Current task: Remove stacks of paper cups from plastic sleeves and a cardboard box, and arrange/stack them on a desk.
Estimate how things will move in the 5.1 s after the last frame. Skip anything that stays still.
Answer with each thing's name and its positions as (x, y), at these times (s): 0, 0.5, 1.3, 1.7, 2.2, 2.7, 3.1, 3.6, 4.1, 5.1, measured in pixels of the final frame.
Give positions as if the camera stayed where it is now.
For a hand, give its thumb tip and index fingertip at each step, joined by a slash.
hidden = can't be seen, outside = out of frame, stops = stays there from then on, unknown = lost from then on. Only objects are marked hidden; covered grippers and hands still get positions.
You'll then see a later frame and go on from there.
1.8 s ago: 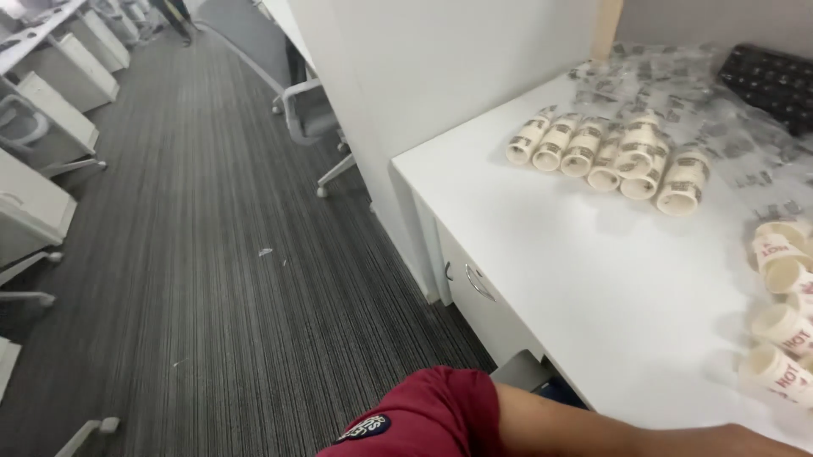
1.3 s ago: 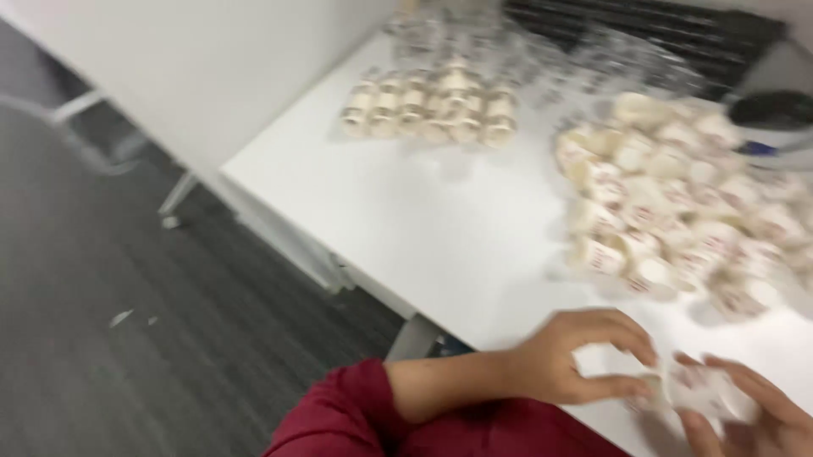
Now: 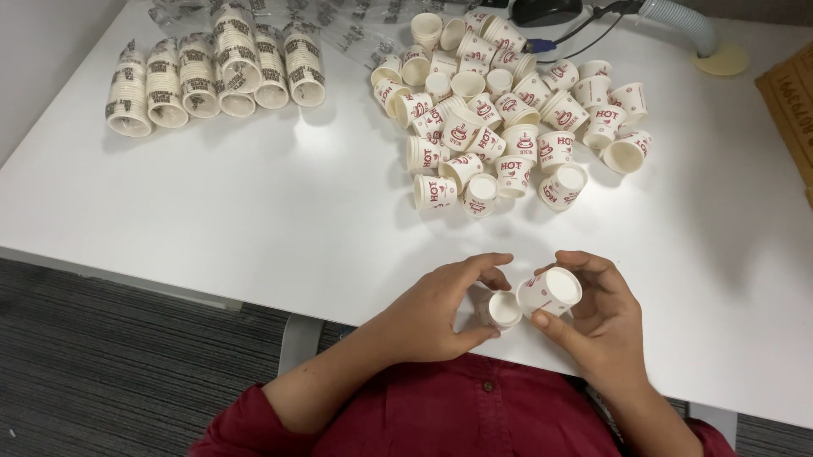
white paper cup with red print: (549, 292) (551, 292) (527, 306) (529, 302) (509, 311) (503, 314) (502, 315) stops
white paper cup with red print: (437, 193) (437, 193) (437, 193) (437, 193) (437, 193) (437, 193) (437, 193) (437, 193) (438, 210) (466, 224)
left hand: (497, 339)/(513, 260) (509, 373)/(531, 316) (501, 330)/(508, 302) (499, 332)/(511, 292) (495, 324)/(508, 303) (491, 323)/(496, 316) (490, 323)/(488, 324) (473, 292)/(476, 276) (437, 231)/(438, 201) (469, 256)/(447, 209)
right hand: (537, 314)/(558, 261) (529, 313)/(580, 290) (528, 329)/(559, 296) (524, 328)/(553, 293) (524, 325)/(522, 302) (523, 327)/(519, 313) (517, 318)/(515, 312) (547, 299)/(538, 276) (563, 288)/(549, 266) (476, 277)/(456, 240)

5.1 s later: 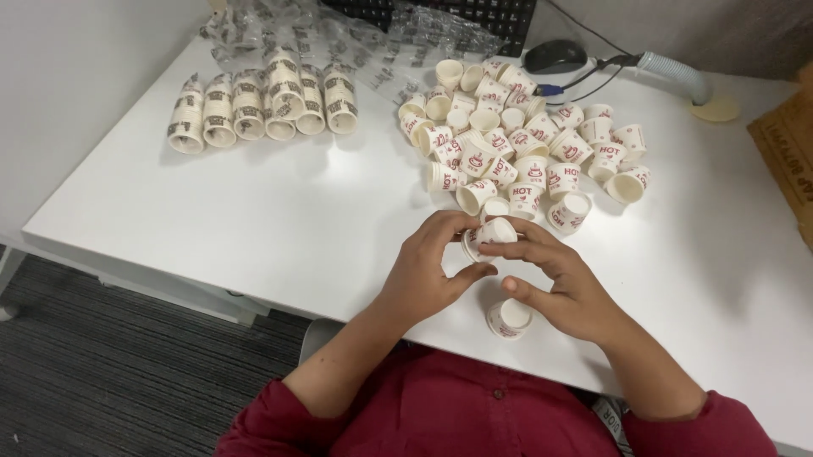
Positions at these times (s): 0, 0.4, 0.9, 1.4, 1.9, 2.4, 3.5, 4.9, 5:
white paper cup with red print: (492, 236) (507, 229) (583, 231) (587, 251) (572, 286) (574, 292) (566, 293) (526, 330) (526, 330)
white paper cup with red print: hidden (468, 239) (458, 237) (470, 217) stops
left hand: (493, 267)/(475, 221) (483, 264)/(465, 223) (468, 254)/(440, 234) (495, 269)/(479, 252) (524, 344)/(537, 292) (519, 354)/(527, 256) (527, 356)/(541, 318) (499, 314)/(513, 295) (492, 285)/(499, 259)
right hand: (500, 286)/(482, 251) (510, 279)/(499, 240) (581, 251)/(586, 236) (583, 273)/(601, 224) (563, 311)/(586, 268) (576, 315)/(584, 263) (565, 318)/(576, 273) (550, 339)/(555, 309) (568, 322)/(570, 292)

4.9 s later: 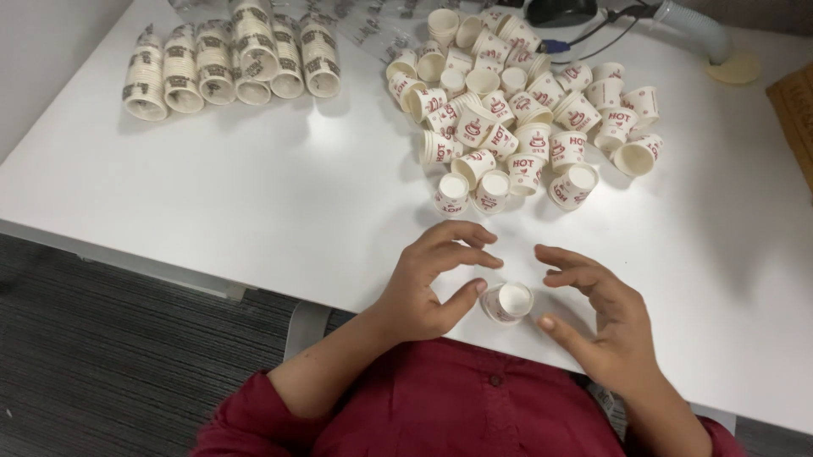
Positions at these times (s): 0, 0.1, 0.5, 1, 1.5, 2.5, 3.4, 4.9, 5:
white paper cup with red print: (451, 193) (451, 193) (465, 208) (496, 220) (540, 282) (525, 307) (514, 301) stops
white paper cup with red print: (525, 174) (525, 174) (525, 174) (525, 174) (525, 174) (525, 174) (525, 174) (532, 217) (526, 230)
left hand: (486, 293)/(501, 273) (479, 263)/(487, 236) (464, 236)/(461, 192) (486, 238)/(481, 208) (517, 295)/(523, 265) (509, 324)/(518, 300) (506, 267)/(502, 203) (518, 262)/(530, 208) (518, 260)/(528, 210)
right hand: (537, 318)/(543, 287) (556, 300)/(559, 270) (502, 234)/(491, 210) (505, 243)/(511, 201) (548, 306)/(560, 264) (532, 329)/(539, 304) (566, 279)/(575, 233) (524, 242)/(544, 193) (529, 246)/(533, 205)

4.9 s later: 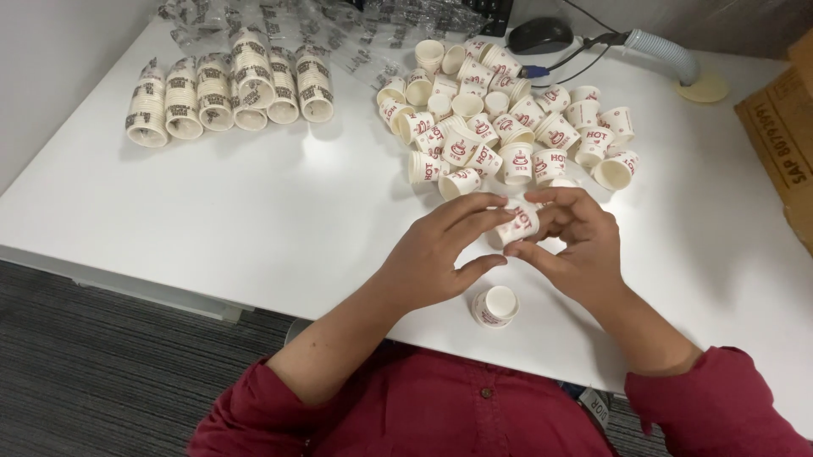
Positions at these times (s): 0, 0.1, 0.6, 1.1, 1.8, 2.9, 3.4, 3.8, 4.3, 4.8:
white paper cup with red print: (514, 222) (509, 234) (509, 239) (548, 274) (526, 291) (512, 301) (508, 309) stops
white paper cup with red print: (563, 188) (563, 188) (563, 188) (563, 188) (563, 188) (563, 188) (563, 188) (563, 188) (544, 203) (539, 205)
left hand: (504, 266)/(513, 213) (504, 263)/(510, 215) (502, 263)/(489, 217) (499, 339)/(518, 229) (508, 320)/(522, 280) (497, 310)/(504, 299) (497, 286)/(508, 265) (531, 223)/(544, 181) (542, 241)/(539, 185) (531, 235)/(529, 188)
right hand: (511, 247)/(528, 199) (516, 250)/(518, 211) (510, 269)/(515, 215) (537, 299)/(563, 255) (523, 322)/(540, 268) (515, 326)/(525, 302) (565, 295)/(581, 261) (552, 205)/(581, 168) (539, 223)/(552, 187) (537, 221)/(553, 188)

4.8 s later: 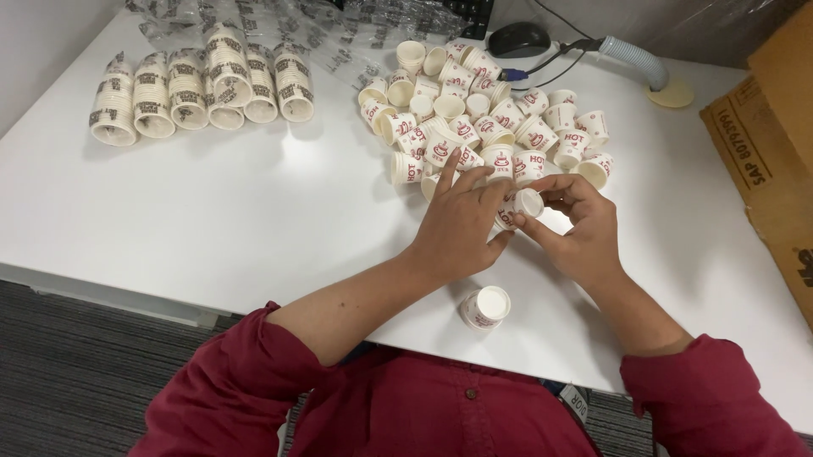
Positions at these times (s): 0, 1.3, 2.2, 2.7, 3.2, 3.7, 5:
white paper cup with red print: (522, 207) (532, 220) (516, 298) (514, 303) (514, 307) (504, 306) (486, 311)
left hand: (510, 233)/(511, 185) (507, 238)/(514, 208) (504, 309)/(519, 278) (509, 329)/(507, 306) (497, 320)/(510, 300) (491, 312)/(506, 291) (495, 243)/(512, 193)
right hand: (517, 219)/(533, 187) (554, 221)/(547, 178) (539, 314)/(548, 272) (534, 316)/(533, 301) (513, 332)/(521, 305) (514, 330)/(514, 298) (531, 253)/(547, 196)

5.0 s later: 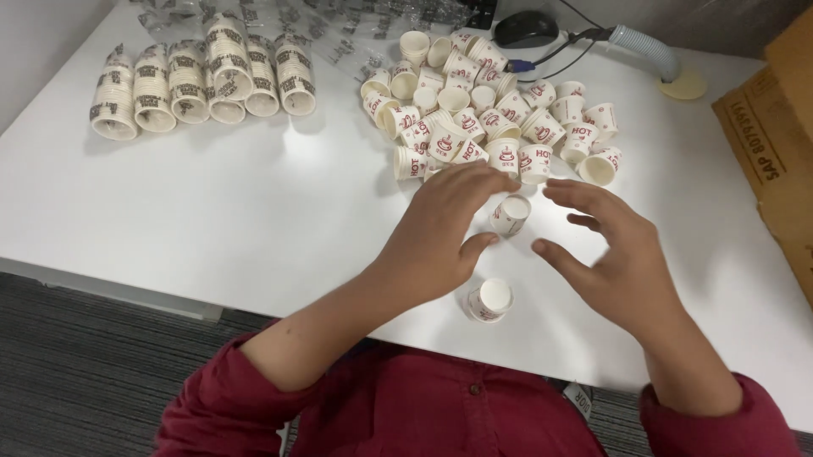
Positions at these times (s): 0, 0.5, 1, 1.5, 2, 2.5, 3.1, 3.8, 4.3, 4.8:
white paper cup with red print: (511, 215) (524, 214) (542, 234) (529, 290) (526, 294) (518, 299) (510, 299) (505, 300) (502, 302) (499, 304)
left hand: (496, 239)/(512, 188) (503, 223)/(515, 194) (522, 262)/(529, 219) (510, 312)/(529, 272) (506, 314)/(519, 283) (498, 310)/(515, 282) (492, 305)/(509, 286) (490, 321)/(502, 297) (490, 332)/(500, 291) (471, 208)/(471, 161)
right hand: (532, 249)/(547, 191) (511, 238)/(527, 186) (531, 260)/(568, 210) (551, 307)/(566, 284) (519, 322)/(548, 277) (527, 318)/(530, 283) (527, 316)/(526, 291) (513, 321)/(516, 299) (505, 332)/(524, 266) (538, 247)/(539, 182)

